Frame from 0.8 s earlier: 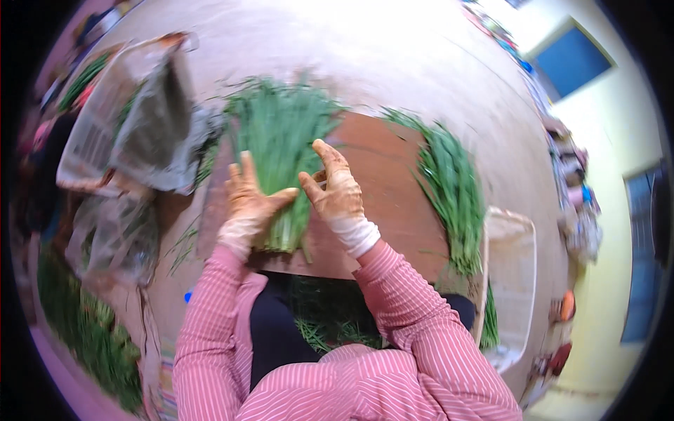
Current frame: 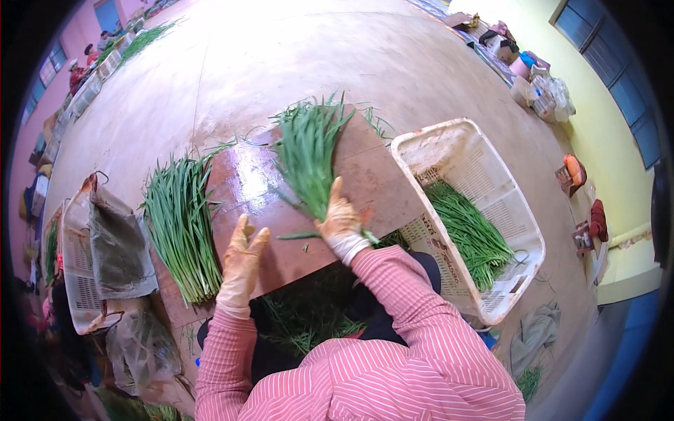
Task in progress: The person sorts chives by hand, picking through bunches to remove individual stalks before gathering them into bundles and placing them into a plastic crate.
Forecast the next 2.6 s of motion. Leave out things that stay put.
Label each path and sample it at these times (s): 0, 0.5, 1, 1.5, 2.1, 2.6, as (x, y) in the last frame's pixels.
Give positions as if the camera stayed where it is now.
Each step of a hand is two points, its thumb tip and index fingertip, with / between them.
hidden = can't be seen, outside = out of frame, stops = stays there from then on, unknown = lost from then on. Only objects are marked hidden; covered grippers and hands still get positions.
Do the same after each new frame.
bunch of green chives: (315, 177) (292, 211) (278, 199) (287, 135) (275, 180) (184, 290)
left hand: (266, 231)/(243, 215) (268, 212)/(241, 220) (259, 205)/(262, 198) (304, 206)/(272, 149) (259, 219)/(281, 190) (227, 278)/(237, 229)
right hand: (316, 224)/(345, 178) (293, 193)/(315, 186) (246, 196)/(250, 201) (268, 193)/(269, 149) (269, 240)/(251, 194) (169, 297)/(143, 228)

